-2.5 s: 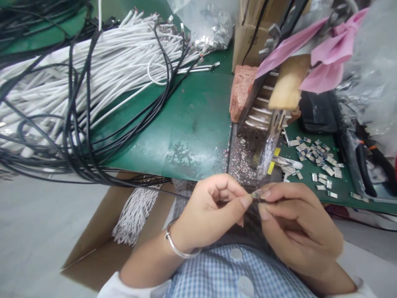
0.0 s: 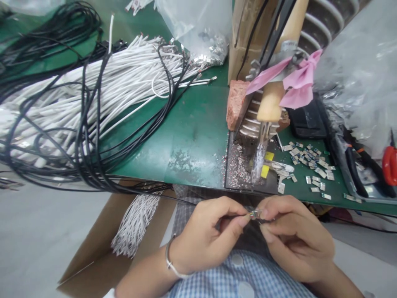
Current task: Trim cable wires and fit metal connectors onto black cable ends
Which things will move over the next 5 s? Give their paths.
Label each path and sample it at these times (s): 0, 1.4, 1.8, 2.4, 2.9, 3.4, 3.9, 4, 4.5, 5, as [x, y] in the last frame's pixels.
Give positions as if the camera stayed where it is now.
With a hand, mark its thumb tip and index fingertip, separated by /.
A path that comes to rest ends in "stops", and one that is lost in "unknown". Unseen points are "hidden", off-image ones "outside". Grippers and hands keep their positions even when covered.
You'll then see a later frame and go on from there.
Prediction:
black cable with metal connector: hidden [86, 86] [222, 229] [252, 229] [250, 226] [247, 220] [247, 219] [247, 222] [247, 218] [250, 226]
left hand: [245, 219]/[246, 222] [75, 92]/[109, 103] [217, 259]/[226, 256] [249, 234]/[245, 235] [244, 227]/[245, 233] [241, 221]/[244, 227] [238, 222]/[245, 228] [238, 223]/[245, 229] [237, 224]/[244, 228] [241, 227]/[248, 232]

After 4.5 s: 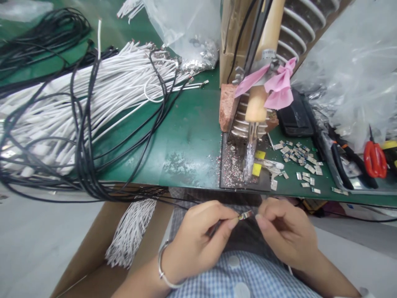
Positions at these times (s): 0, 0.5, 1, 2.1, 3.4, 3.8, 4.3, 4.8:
black cable with metal connector: [242, 216] [244, 224] [244, 220] [244, 218] [240, 192] [240, 189] stops
left hand: [232, 223]/[238, 226] [236, 226]/[243, 230] [236, 221]/[242, 228] [233, 220]/[242, 219] [228, 197]/[238, 195] [229, 194]/[238, 191] stops
right hand: [255, 217]/[263, 227] [254, 214]/[254, 220] [253, 212]/[254, 219] [252, 207]/[255, 214] [254, 200]/[251, 206] [254, 196]/[252, 203] stops

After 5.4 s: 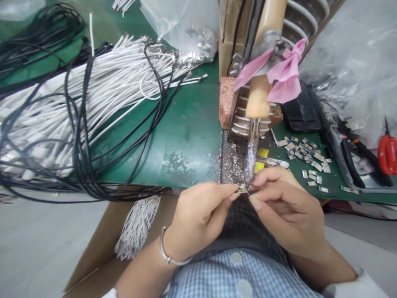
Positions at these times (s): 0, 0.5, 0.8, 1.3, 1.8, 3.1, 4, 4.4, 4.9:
black cable with metal connector: [241, 190] [242, 189] [242, 190] [240, 191] [243, 207] [244, 217] [246, 218] [246, 218] [250, 224]
left hand: [230, 195]/[238, 191] [232, 195]/[238, 191] [231, 195]/[239, 192] [229, 196]/[238, 193] [232, 210]/[241, 205] [230, 218]/[243, 215] [225, 222]/[246, 226] [225, 225]/[244, 224] [195, 208]/[206, 207]
right hand: [256, 197]/[254, 206] [255, 198]/[254, 205] [255, 197]/[254, 205] [253, 199]/[251, 206] [264, 220]/[261, 227] [269, 232]/[265, 242] [268, 231]/[261, 240] [267, 231]/[264, 241] [275, 230]/[278, 242]

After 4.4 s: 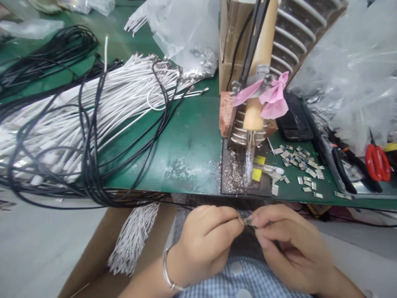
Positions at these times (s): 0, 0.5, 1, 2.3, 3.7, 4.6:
black cable with metal connector: [246, 222] [250, 227] [245, 231] [241, 197] [242, 199] [241, 206]
left hand: [226, 229]/[244, 228] [198, 211]/[208, 210] [234, 229]/[243, 230] [226, 203]/[237, 197] [229, 204]/[236, 198] [229, 209]/[238, 207]
right hand: [266, 234]/[263, 243] [273, 234]/[276, 245] [272, 245]/[271, 264] [256, 206]/[252, 212] [255, 208]/[254, 215] [254, 210]/[256, 219]

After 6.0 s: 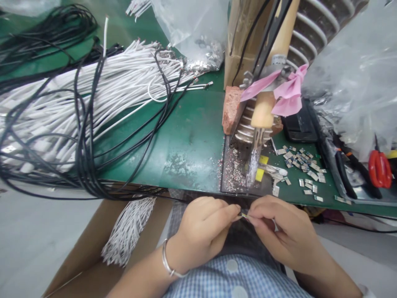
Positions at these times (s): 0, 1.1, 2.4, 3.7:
black cable with metal connector: [242, 214] [244, 212] [245, 197] [244, 201]
left hand: [230, 214]/[241, 212] [231, 214]/[241, 214] [240, 198]/[239, 204] [238, 201]/[236, 208]
right hand: [256, 216]/[251, 223] [250, 213]/[251, 222] [255, 207]/[255, 212] [253, 214]/[252, 224]

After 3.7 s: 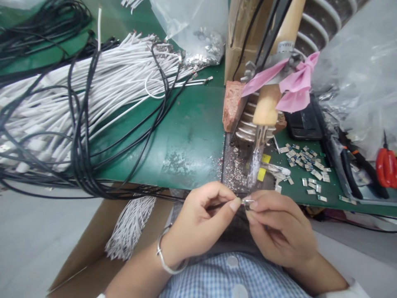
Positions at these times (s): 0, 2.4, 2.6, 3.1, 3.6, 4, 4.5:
black cable with metal connector: hidden outside [241, 250] [251, 242] [252, 237] [252, 234] [249, 229]
left hand: [238, 202]/[235, 210] outside [236, 285]/[243, 292] [246, 257]/[249, 262] [247, 246]/[246, 257] [244, 237]/[247, 244] [239, 234]/[248, 235]

